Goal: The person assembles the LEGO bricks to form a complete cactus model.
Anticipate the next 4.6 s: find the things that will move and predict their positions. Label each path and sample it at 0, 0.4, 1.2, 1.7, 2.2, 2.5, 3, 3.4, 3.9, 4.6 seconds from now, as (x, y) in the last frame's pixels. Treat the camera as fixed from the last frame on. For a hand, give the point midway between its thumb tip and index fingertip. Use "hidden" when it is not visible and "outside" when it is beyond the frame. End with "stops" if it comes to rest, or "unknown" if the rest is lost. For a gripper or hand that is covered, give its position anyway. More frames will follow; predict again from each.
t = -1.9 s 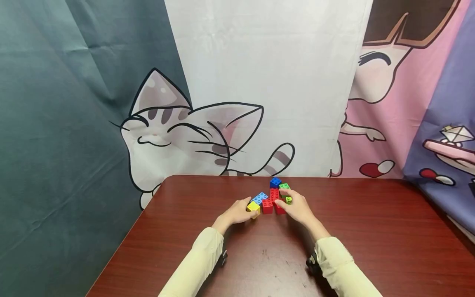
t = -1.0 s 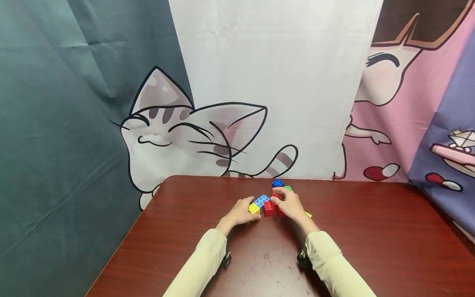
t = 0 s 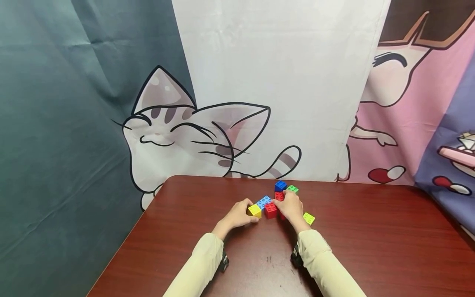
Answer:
yellow square brick: (255, 211) (255, 211) (257, 215) (267, 220) (276, 222) (276, 225) (277, 227) stops
long red brick: (280, 197) (279, 197) (281, 189) (280, 195) (283, 211) (283, 216) stops
left hand: (255, 215) (256, 215) (258, 219) (268, 223) (277, 225) stops
right hand: (279, 196) (280, 196) (281, 189) (280, 193) (282, 211) (281, 216) (279, 217) stops

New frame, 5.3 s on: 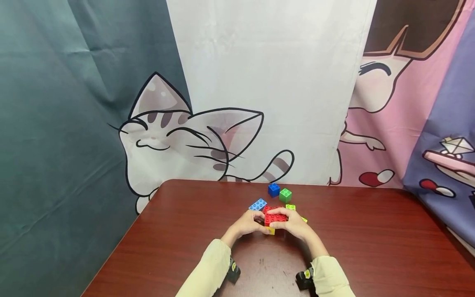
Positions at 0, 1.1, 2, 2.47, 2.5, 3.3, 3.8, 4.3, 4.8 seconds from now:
lime green square brick: (290, 208) (290, 208) (290, 208) (290, 208) (290, 208) (291, 209) (295, 207) (288, 203) (274, 214)
right hand: (269, 218) (287, 207) (282, 210) (287, 207) (288, 206) (291, 210) (294, 207) (287, 203) (272, 212)

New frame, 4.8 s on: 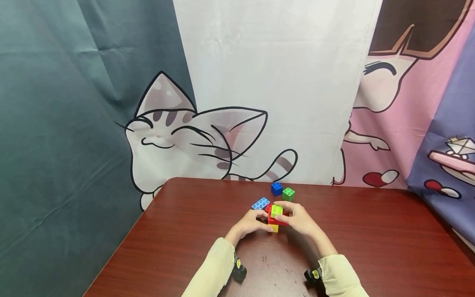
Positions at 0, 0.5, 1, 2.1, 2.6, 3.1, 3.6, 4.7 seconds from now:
long light blue brick: (260, 204) (260, 204) (260, 204) (260, 204) (260, 204) (260, 204) (260, 204) (254, 197)
left hand: (272, 226) (272, 226) (272, 226) (273, 227) (273, 225) (267, 221) (257, 207) (251, 199)

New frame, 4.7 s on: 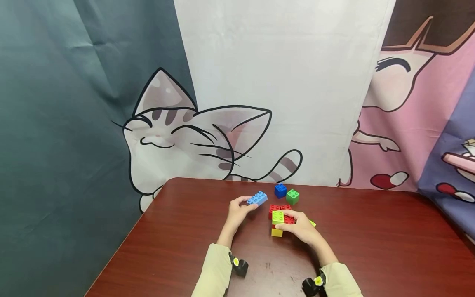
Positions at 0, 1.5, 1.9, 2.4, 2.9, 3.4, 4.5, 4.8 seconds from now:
long light blue brick: (257, 200) (272, 210) stops
left hand: (253, 202) (273, 210) (275, 212) (277, 211) (277, 213) stops

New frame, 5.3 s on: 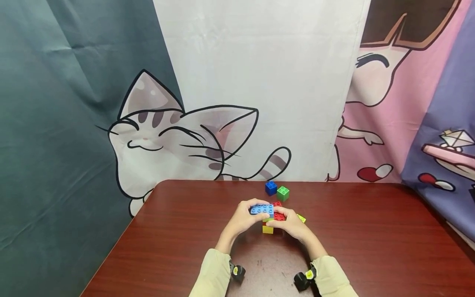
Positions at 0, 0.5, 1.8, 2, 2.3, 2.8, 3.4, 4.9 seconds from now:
red square brick: hidden hidden (265, 217) (265, 217) (264, 217) (257, 212) (245, 202) (256, 199)
left hand: (269, 211) (270, 212) (259, 213) (264, 213) (264, 214) (257, 214) (244, 203) (256, 198)

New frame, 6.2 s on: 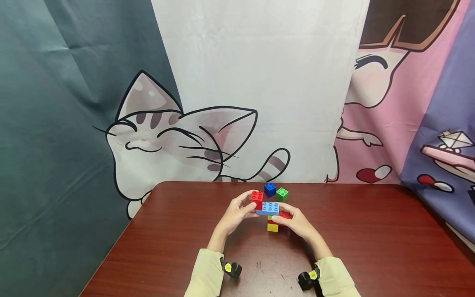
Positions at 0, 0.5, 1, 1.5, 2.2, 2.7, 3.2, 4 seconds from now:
right hand: (273, 212) (276, 208) (274, 208) (275, 208) (275, 209) (275, 209) (287, 198) (296, 222)

